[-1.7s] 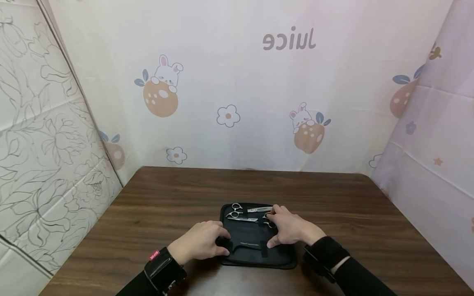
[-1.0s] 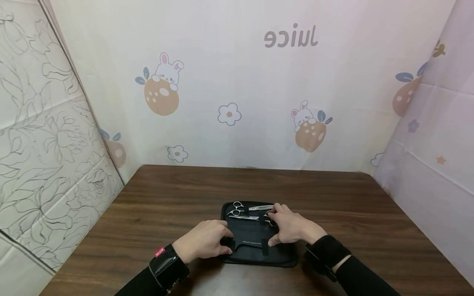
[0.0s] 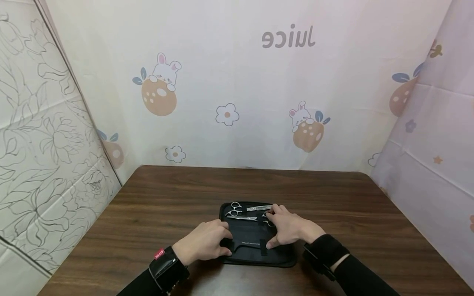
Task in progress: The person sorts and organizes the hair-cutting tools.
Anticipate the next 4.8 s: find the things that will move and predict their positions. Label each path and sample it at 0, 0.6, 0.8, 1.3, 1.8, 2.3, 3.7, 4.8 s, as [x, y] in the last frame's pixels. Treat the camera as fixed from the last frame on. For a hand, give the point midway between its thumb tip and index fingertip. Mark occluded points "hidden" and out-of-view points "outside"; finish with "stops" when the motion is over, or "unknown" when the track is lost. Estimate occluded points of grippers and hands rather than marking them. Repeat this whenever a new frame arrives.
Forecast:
right hand: [273, 231] [273, 231] [273, 232] [274, 235] [275, 237] stops

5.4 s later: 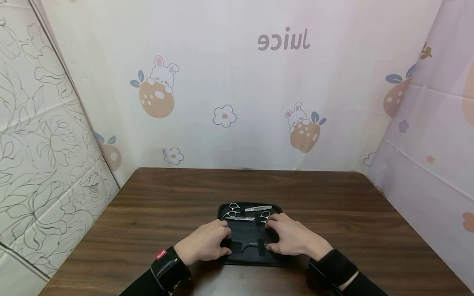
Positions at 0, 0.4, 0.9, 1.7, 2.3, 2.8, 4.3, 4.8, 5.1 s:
black comb: [240, 246] [241, 245] [241, 245] [244, 246] [247, 246] [247, 246] [250, 245] stops

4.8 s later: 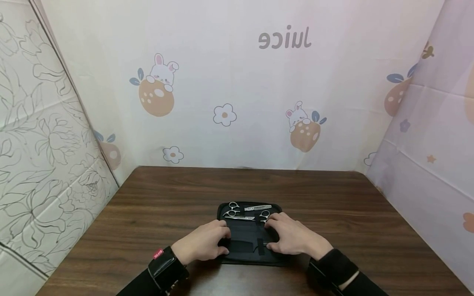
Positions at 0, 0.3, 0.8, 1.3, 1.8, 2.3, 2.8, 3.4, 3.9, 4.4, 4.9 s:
left hand: [235, 250] [237, 249] [237, 249] [235, 248] [236, 249] [237, 243] [235, 226] [233, 206] stops

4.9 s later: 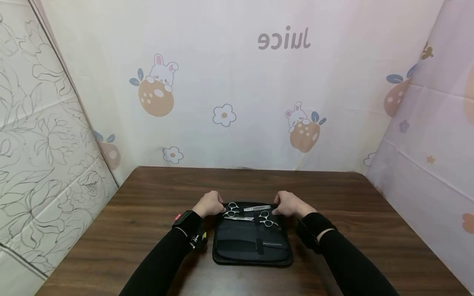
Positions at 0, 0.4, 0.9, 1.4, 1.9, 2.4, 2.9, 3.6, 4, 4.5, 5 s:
black zippered tool case: [251, 232] [251, 232] [251, 231] [251, 230] [252, 228] [252, 225] [251, 221] stops
black comb: [251, 245] [251, 245] [251, 245] [251, 244] [251, 242] [251, 240] [251, 235] [250, 231] [250, 229] stops
left hand: [230, 208] [231, 207] [231, 205] [231, 202] [231, 199] [232, 197] [231, 195] [231, 194] [231, 194] [231, 194] [233, 198]
right hand: [282, 210] [282, 209] [282, 207] [283, 205] [283, 202] [283, 200] [283, 198] [284, 197] [285, 197] [285, 198] [282, 201]

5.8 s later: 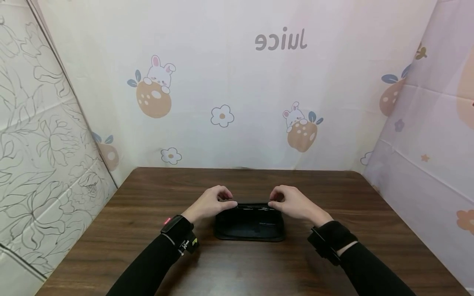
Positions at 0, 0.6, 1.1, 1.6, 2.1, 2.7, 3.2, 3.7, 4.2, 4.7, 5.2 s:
left hand: [241, 202] [243, 207] [244, 212] [243, 214] [242, 216] [242, 216] [246, 219] stops
right hand: [277, 204] [276, 209] [273, 213] [273, 216] [273, 218] [271, 219] [270, 221] [270, 222] [271, 223] [274, 219] [287, 211]

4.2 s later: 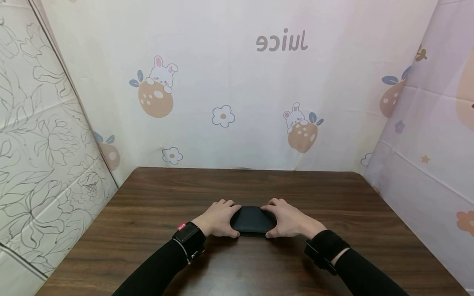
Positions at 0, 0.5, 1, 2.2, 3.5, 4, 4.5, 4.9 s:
right hand: [271, 223] [274, 219] [287, 212] [290, 213] [293, 215] stops

